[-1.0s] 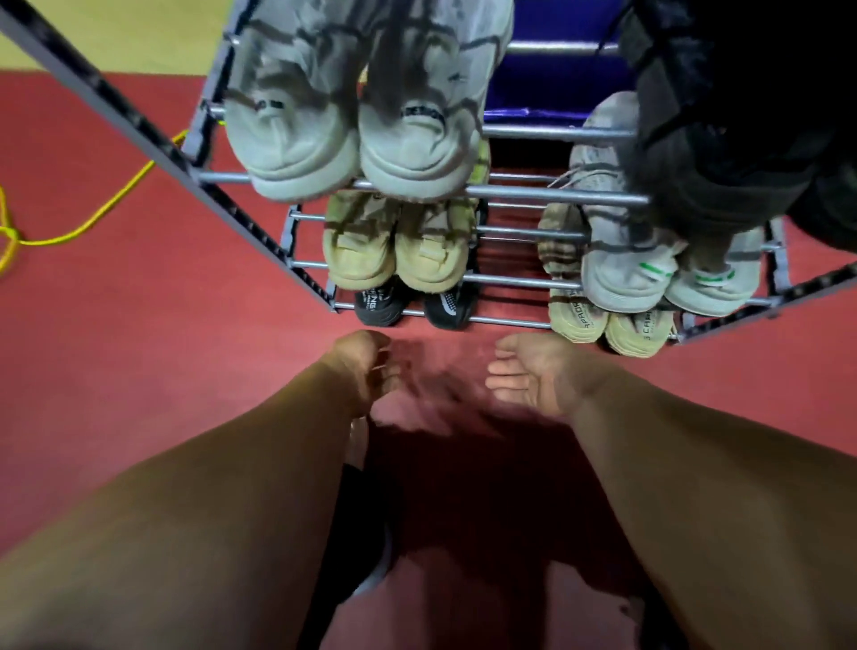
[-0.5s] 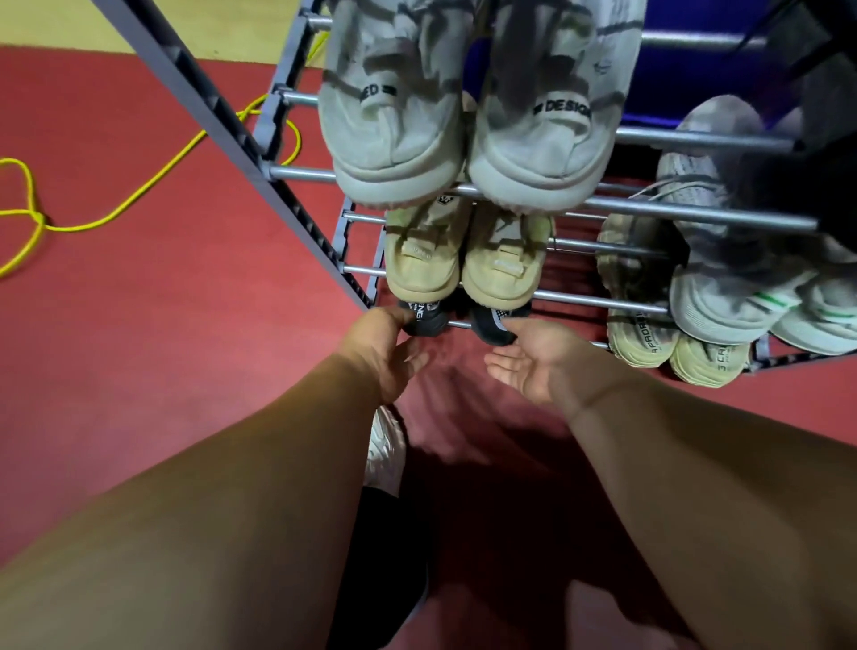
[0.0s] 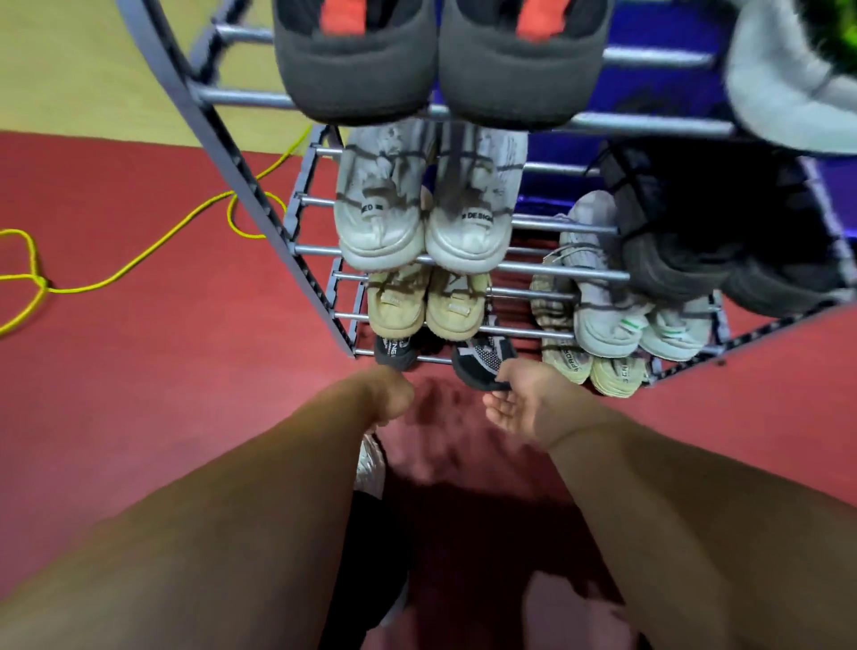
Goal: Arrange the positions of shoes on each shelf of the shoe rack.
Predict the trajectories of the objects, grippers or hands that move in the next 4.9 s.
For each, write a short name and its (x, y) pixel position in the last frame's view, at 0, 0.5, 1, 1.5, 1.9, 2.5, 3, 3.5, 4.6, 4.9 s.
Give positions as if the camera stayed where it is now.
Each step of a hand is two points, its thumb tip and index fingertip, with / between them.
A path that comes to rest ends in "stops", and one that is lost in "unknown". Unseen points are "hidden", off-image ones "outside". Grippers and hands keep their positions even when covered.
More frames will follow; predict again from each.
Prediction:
black and gray mesh sneaker: (482, 357) (565, 511) (679, 619) outside (481, 618) (452, 406) (458, 361) (452, 357) (444, 351) (444, 352)
left hand: (416, 393)/(411, 399) (468, 443)/(454, 451) (490, 561)/(488, 481) outside outside (452, 429)/(453, 443) (381, 362)/(385, 366) (389, 350)/(386, 351) (386, 351)/(384, 346) (382, 366)/(389, 365)
right hand: (498, 385)/(485, 381) (659, 501)/(684, 530) outside outside (552, 444)/(551, 458) (456, 423)/(450, 427) (463, 344)/(467, 346) (451, 375)/(466, 354) (449, 361)/(459, 340) (452, 357)/(458, 344)

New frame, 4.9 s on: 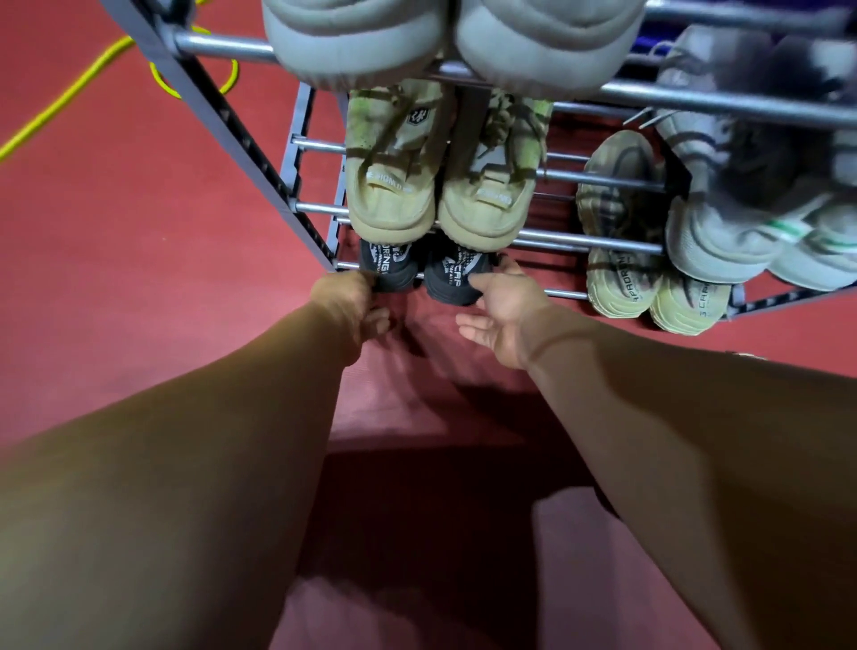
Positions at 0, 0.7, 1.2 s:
left hand: (374, 288)/(383, 285) (637, 292)/(602, 278) (624, 302)/(613, 283)
right hand: (469, 277)/(476, 259) (709, 335)/(703, 321) (709, 350)/(701, 321)

